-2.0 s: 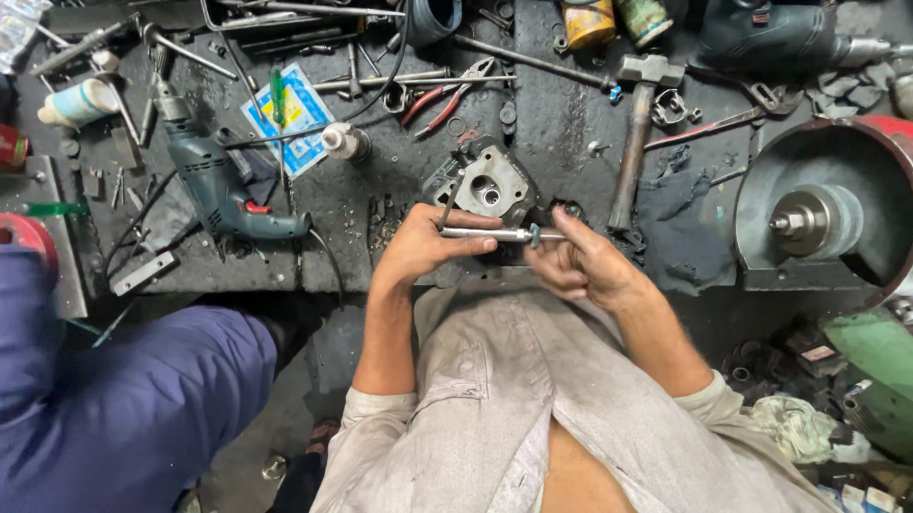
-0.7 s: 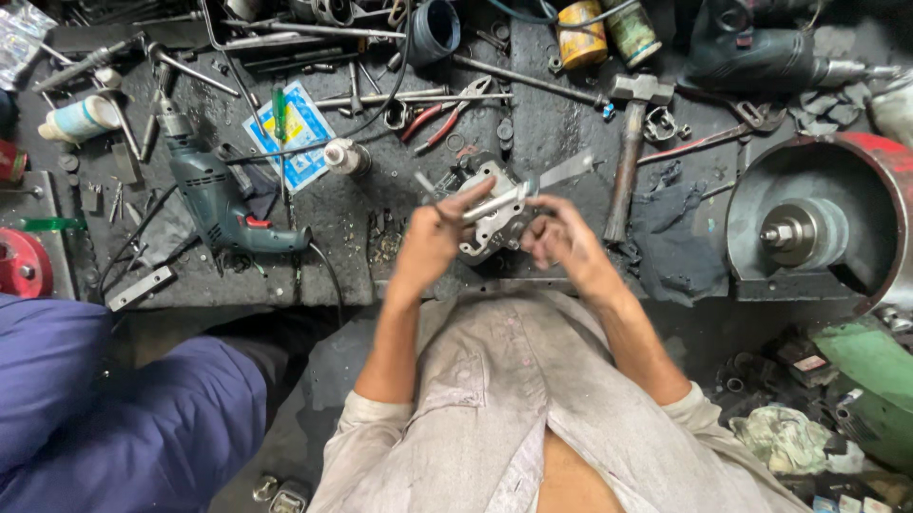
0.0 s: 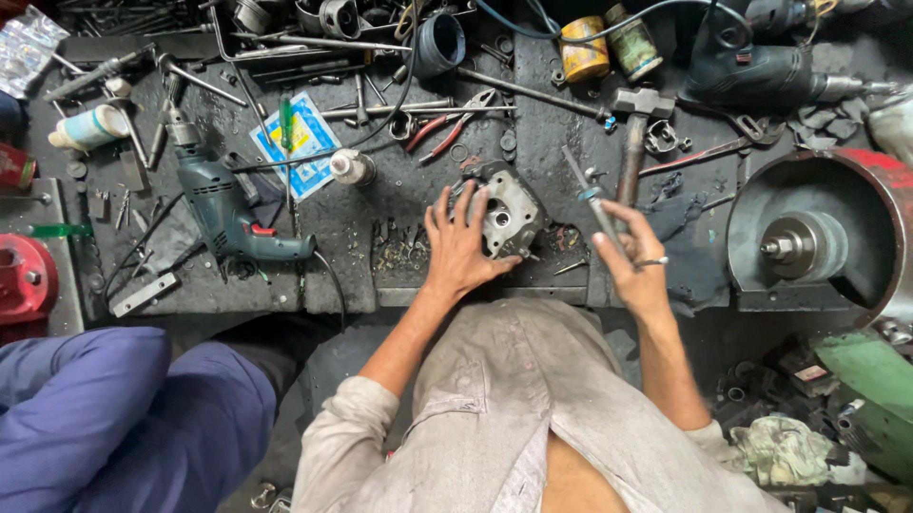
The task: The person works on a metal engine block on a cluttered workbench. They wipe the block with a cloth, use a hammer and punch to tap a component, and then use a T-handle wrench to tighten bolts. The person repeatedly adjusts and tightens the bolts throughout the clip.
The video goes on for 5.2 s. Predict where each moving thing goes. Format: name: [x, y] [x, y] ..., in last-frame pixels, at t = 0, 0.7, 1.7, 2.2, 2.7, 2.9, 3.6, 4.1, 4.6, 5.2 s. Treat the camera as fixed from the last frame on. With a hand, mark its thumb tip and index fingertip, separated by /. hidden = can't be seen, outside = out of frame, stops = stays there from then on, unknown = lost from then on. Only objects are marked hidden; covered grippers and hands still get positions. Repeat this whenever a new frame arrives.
metal engine cylinder head: [499, 214] [518, 206] [498, 186] [497, 185] [499, 198] [500, 191] [501, 187] [514, 204] [517, 199] [518, 162]
steel T-handle wrench: [605, 224] [546, 251] [517, 215] [538, 235] [520, 217] [528, 227] [532, 233] [541, 241] [537, 222] [539, 214]
left hand: [516, 265]/[483, 188] [532, 263]/[494, 179] [487, 189]/[490, 179] [488, 192]/[492, 184] [486, 195]/[490, 186] [487, 193]/[490, 183] [490, 192]/[493, 181] [505, 196]/[498, 192] [515, 186]/[507, 185] [516, 174]/[509, 171]
right hand: [596, 239]/[605, 207] [538, 251]/[540, 230] [530, 241]/[519, 214] [554, 216]/[541, 211] [547, 250]/[544, 193] [528, 247]/[526, 210] [544, 227]/[527, 223] [555, 245]/[570, 210] [561, 266]/[554, 227] [536, 236]/[550, 220]

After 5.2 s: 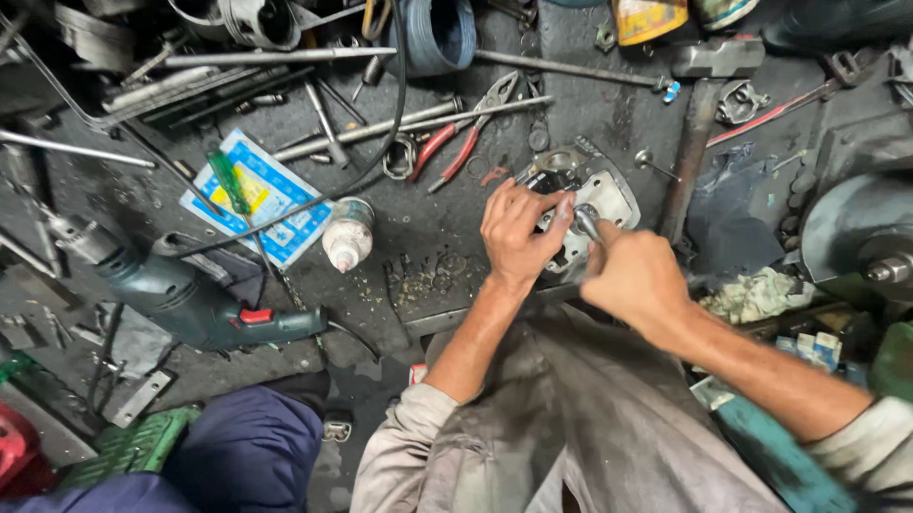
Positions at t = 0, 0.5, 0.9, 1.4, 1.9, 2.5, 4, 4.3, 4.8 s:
metal engine cylinder head: [582, 211] [582, 242] [572, 218] [575, 232] [569, 229] [572, 228] [570, 230] [569, 219] [568, 242]
steel T-handle wrench: [591, 228] [617, 298] [585, 233] [610, 265] [585, 241] [604, 261] [584, 246] [590, 251] [584, 268]
left hand: [567, 201]/[557, 199] [572, 219]/[559, 218] [562, 207]/[550, 205] [567, 214]/[557, 210] [553, 220]/[548, 215] [561, 222]/[549, 219] [554, 227]/[545, 223] [558, 221]/[550, 216] [553, 233]/[540, 231]
right hand: [593, 261]/[605, 232] [650, 333]/[654, 273] [594, 268]/[596, 229] [659, 248]/[662, 208] [584, 269]/[588, 228] [636, 252]/[633, 219] [591, 287]/[589, 239] [587, 281]/[596, 248] [619, 330]/[610, 265]

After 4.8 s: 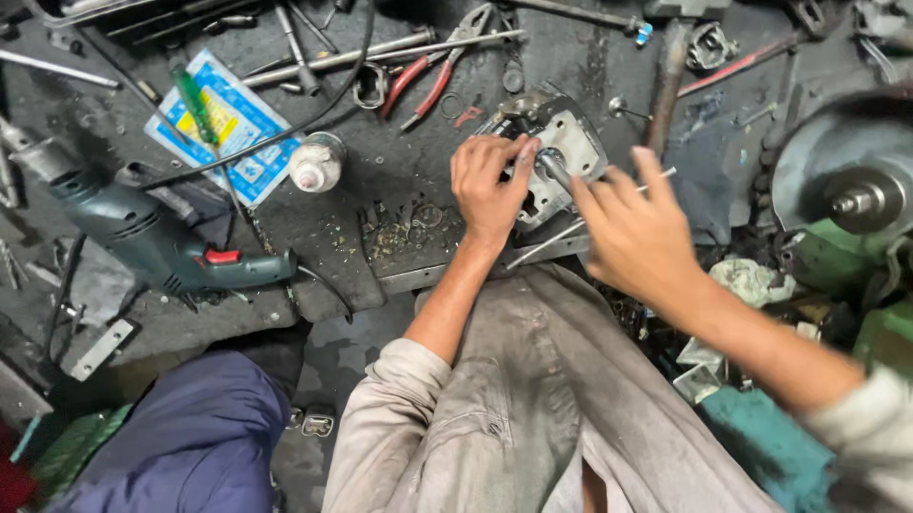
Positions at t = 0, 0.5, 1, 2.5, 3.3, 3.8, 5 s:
metal engine cylinder head: [549, 157] [551, 138] [554, 168] [548, 138] [549, 159] [548, 138] [538, 134]
steel T-handle wrench: [564, 177] [566, 170] [579, 202] [557, 167] [559, 176] [577, 184] [568, 179]
right hand: [597, 242]/[589, 171] [571, 184]/[568, 178] [618, 239]/[619, 181] [563, 221]/[574, 174] [576, 204]/[571, 161] [571, 180]/[562, 168] [569, 177]/[557, 164]

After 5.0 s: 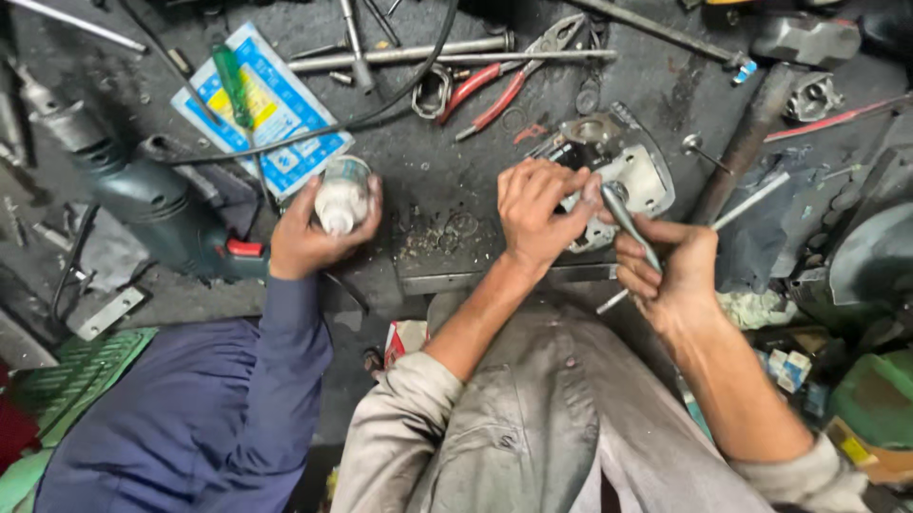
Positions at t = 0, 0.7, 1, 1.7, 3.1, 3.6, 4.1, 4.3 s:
metal engine cylinder head: [611, 178] [603, 179] [612, 164] [613, 192] [608, 168] [614, 205] stops
steel T-handle wrench: [632, 229] [610, 205] [639, 216] [620, 217] [629, 217] [695, 319] [808, 265] [829, 175]
left hand: [594, 181]/[583, 177] [587, 179]/[573, 184] [594, 169]/[582, 168] [594, 186]/[580, 191] [589, 173]/[579, 169] [596, 184]/[577, 188] [584, 179]/[561, 181] [583, 176]/[559, 181]
right hand: [637, 230]/[620, 208] [618, 251]/[631, 206] [639, 223]/[627, 204] [619, 265]/[636, 211] [636, 213]/[614, 223] [775, 395]/[735, 336] [763, 287]/[763, 269] [787, 204]/[813, 176]

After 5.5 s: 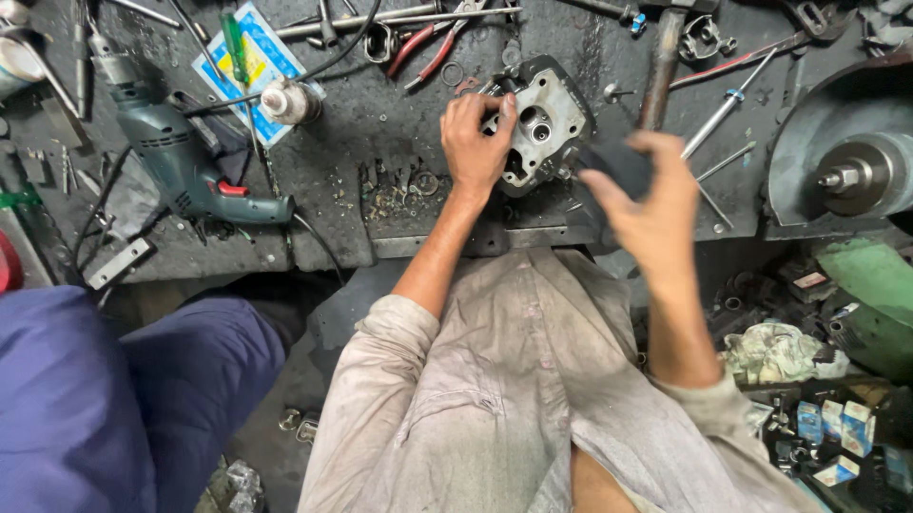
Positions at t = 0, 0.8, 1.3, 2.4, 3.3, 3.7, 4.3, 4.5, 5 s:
metal engine cylinder head: [539, 124] [535, 115] [534, 122] [508, 118] [524, 121] [525, 119] [526, 112] [531, 100] [534, 95]
dark grey cloth: [616, 178] [542, 128] [547, 159] [641, 206] stops
small engine valve: [616, 93] [616, 93] [616, 93] [650, 95] [530, 124] [527, 121] [533, 98] [537, 78] hidden
left hand: [513, 102]/[500, 110] [512, 98]/[500, 104] [513, 98]/[500, 107] [479, 97]/[451, 104] [506, 187]/[461, 108] [512, 178]/[466, 118] [536, 158]/[481, 119] [544, 133]/[482, 104] [550, 99]/[492, 91]
right hand: [590, 175]/[632, 144] [524, 156]/[534, 131] [546, 149]/[541, 126] [649, 94]/[655, 84] [542, 119]/[556, 112] [531, 128]/[539, 120] [561, 121]/[544, 72] [568, 90]/[547, 54] [546, 59]/[546, 49]

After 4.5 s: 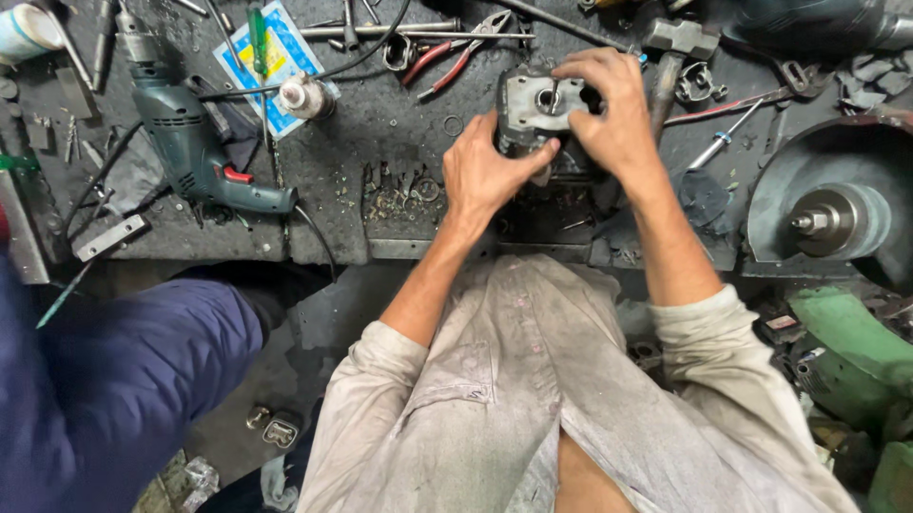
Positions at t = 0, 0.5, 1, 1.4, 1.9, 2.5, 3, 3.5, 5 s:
metal engine cylinder head: [546, 117] [549, 112] [610, 69] [610, 73] [621, 73] [615, 73] [618, 69] stops
left hand: [557, 149]/[499, 116] [567, 116]/[511, 105] [600, 138]/[580, 15] [596, 126]/[578, 22] [609, 139]/[590, 15] [596, 130]/[585, 19] [601, 119]/[587, 9] [610, 126]/[597, 10] [618, 139]/[601, 10]
right hand: [581, 111]/[565, 76] [563, 81]/[564, 72] [616, 4]/[618, 3] [618, 13]/[616, 2] [627, 10]/[622, 1] [627, 11]/[621, 6] [626, 3]/[618, 0] outside outside/[633, 6]

